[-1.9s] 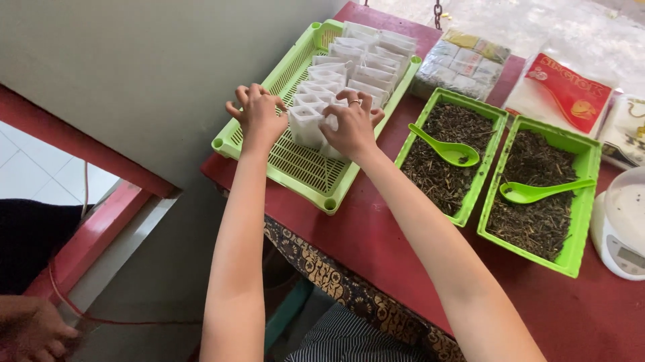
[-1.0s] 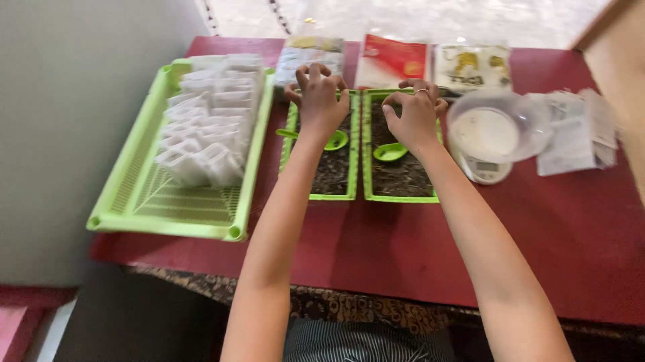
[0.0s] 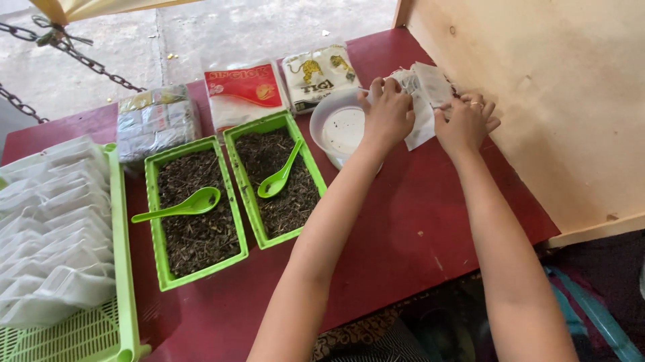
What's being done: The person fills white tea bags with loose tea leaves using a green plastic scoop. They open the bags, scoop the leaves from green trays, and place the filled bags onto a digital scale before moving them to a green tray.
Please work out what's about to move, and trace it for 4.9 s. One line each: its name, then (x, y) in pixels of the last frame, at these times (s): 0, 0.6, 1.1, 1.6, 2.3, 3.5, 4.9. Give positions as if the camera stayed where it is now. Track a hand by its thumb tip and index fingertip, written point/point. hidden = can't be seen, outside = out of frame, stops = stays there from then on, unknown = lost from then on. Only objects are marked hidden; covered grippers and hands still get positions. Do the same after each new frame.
white tea bag: (420, 123) (410, 102) (332, 97) (239, 141) (226, 137) (231, 152) (226, 152)
left hand: (408, 115)/(407, 113) (407, 109)/(402, 112) (324, 95)/(322, 103) (228, 139)/(224, 149) (219, 152)/(213, 148) (213, 157)/(213, 159) (205, 152)/(205, 149)
right hand: (439, 115)/(445, 113) (426, 104)/(429, 101) (331, 110)/(331, 107) (255, 130)/(257, 125) (247, 130)/(252, 125) (251, 141)/(257, 136) (250, 136)/(251, 129)

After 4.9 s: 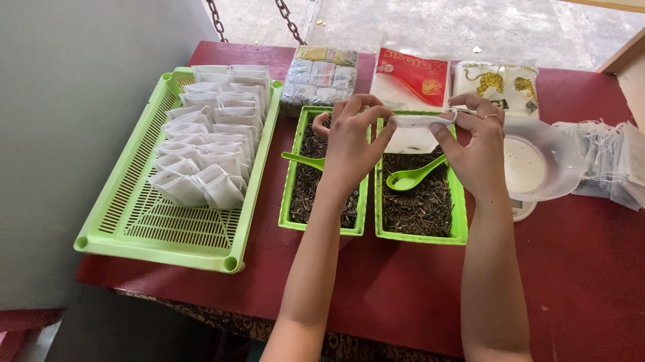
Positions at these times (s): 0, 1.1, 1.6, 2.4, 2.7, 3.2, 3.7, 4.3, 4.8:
white tea bag: (411, 134) (417, 133) (417, 138) (406, 144) (412, 152) (409, 138) (407, 137) (412, 139) (415, 135)
left hand: (392, 125)/(392, 122) (411, 135)/(399, 123) (406, 136)/(404, 126) (399, 134)/(396, 132) (411, 138)/(406, 133) (394, 128)/(394, 128) (395, 129)/(393, 125) (396, 128)/(393, 125) (407, 131)/(402, 121)
right hand: (433, 127)/(437, 121) (422, 128)/(432, 123) (411, 133)/(424, 130) (439, 122)/(436, 121) (418, 149)/(416, 128) (424, 133)/(428, 126) (413, 142)/(423, 122) (429, 135)/(434, 129) (430, 129)/(441, 123)

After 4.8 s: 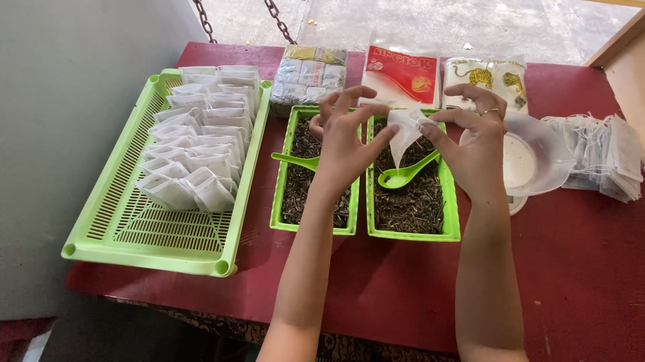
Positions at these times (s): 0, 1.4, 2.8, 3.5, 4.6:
left hand: (395, 129)/(390, 119) (389, 123)/(386, 122) (394, 120)/(391, 118) (394, 121)/(390, 118) (424, 167)/(400, 98)

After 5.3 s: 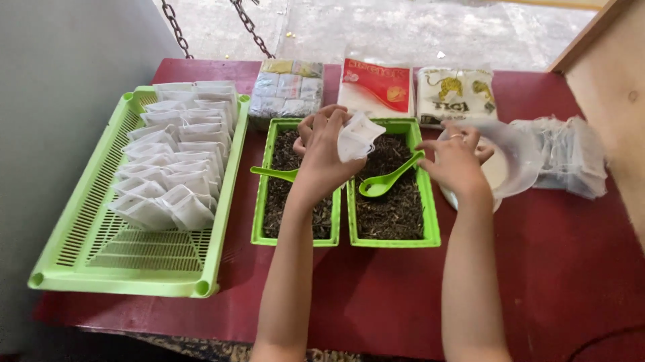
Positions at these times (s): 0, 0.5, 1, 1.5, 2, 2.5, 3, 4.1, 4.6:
green plastic scoop: (387, 181) (386, 176) (388, 178) (387, 142) (383, 174) (388, 168) (396, 169) (388, 175) (411, 163)
right hand: (417, 162)/(416, 150) (414, 165)/(416, 159) (398, 169)/(393, 162) (398, 142)/(398, 136) (393, 164)/(394, 165) (402, 154)/(401, 153) (413, 150)/(416, 146) (400, 159)/(401, 157) (439, 136)/(440, 133)

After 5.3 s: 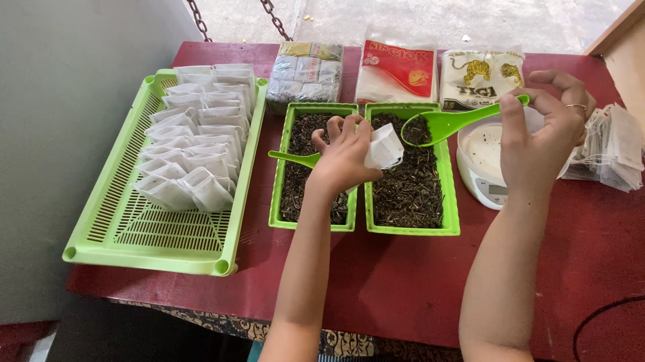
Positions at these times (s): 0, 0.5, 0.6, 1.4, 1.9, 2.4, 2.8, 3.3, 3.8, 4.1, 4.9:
white tea bag: (383, 148) (391, 146) (392, 144) (387, 136) (373, 120) (377, 118) (378, 115) (384, 112) (412, 97) (416, 100) (420, 95)
green plastic scoop: (450, 121) (422, 119) (413, 117) hidden (432, 130) (411, 158) stops
left hand: (379, 176)/(368, 142) (401, 167)/(381, 137) (403, 163)/(381, 135) (402, 149)/(376, 126) (387, 135)/(355, 113) (390, 138)/(364, 115) (392, 134)/(366, 110) (405, 128)/(373, 106) (403, 144)/(378, 91) (403, 141)/(397, 121) (405, 137)/(402, 117)
right hand: (508, 95)/(508, 94) (475, 98)/(467, 102) (468, 99)/(460, 104) (466, 111)/(461, 103) (466, 111)/(477, 107) (444, 134)/(448, 134) (432, 132)/(440, 117) (381, 159)/(400, 143) (427, 125)/(435, 120) (427, 125)/(441, 129) (414, 130)/(421, 117)

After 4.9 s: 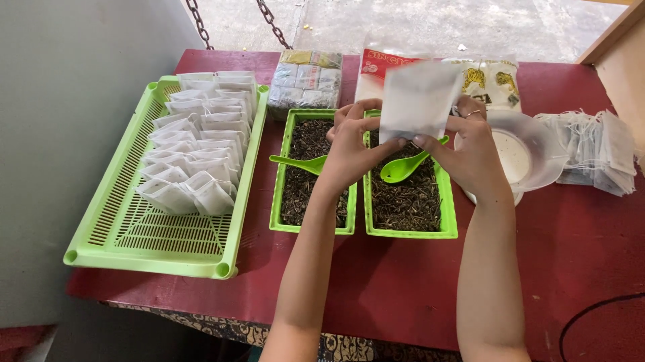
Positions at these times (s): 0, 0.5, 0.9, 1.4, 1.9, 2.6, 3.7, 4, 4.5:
white tea bag: (417, 103) (413, 96) (412, 109) (414, 104) (421, 105) (421, 117) (412, 142) (417, 146) (417, 146)
left hand: (403, 143)/(400, 123) (395, 138)/(395, 124) (405, 141)/(403, 128) (405, 140)/(404, 123) (410, 143)/(407, 129) (412, 143)/(409, 131) (407, 132)/(403, 125) (416, 139)/(410, 124) (415, 139)/(392, 109)
right hand: (412, 136)/(419, 123) (419, 138)/(422, 122) (413, 141)/(420, 124) (414, 142)/(418, 127) (424, 128)/(428, 121) (430, 126)/(432, 115) (421, 130)/(424, 122) stops

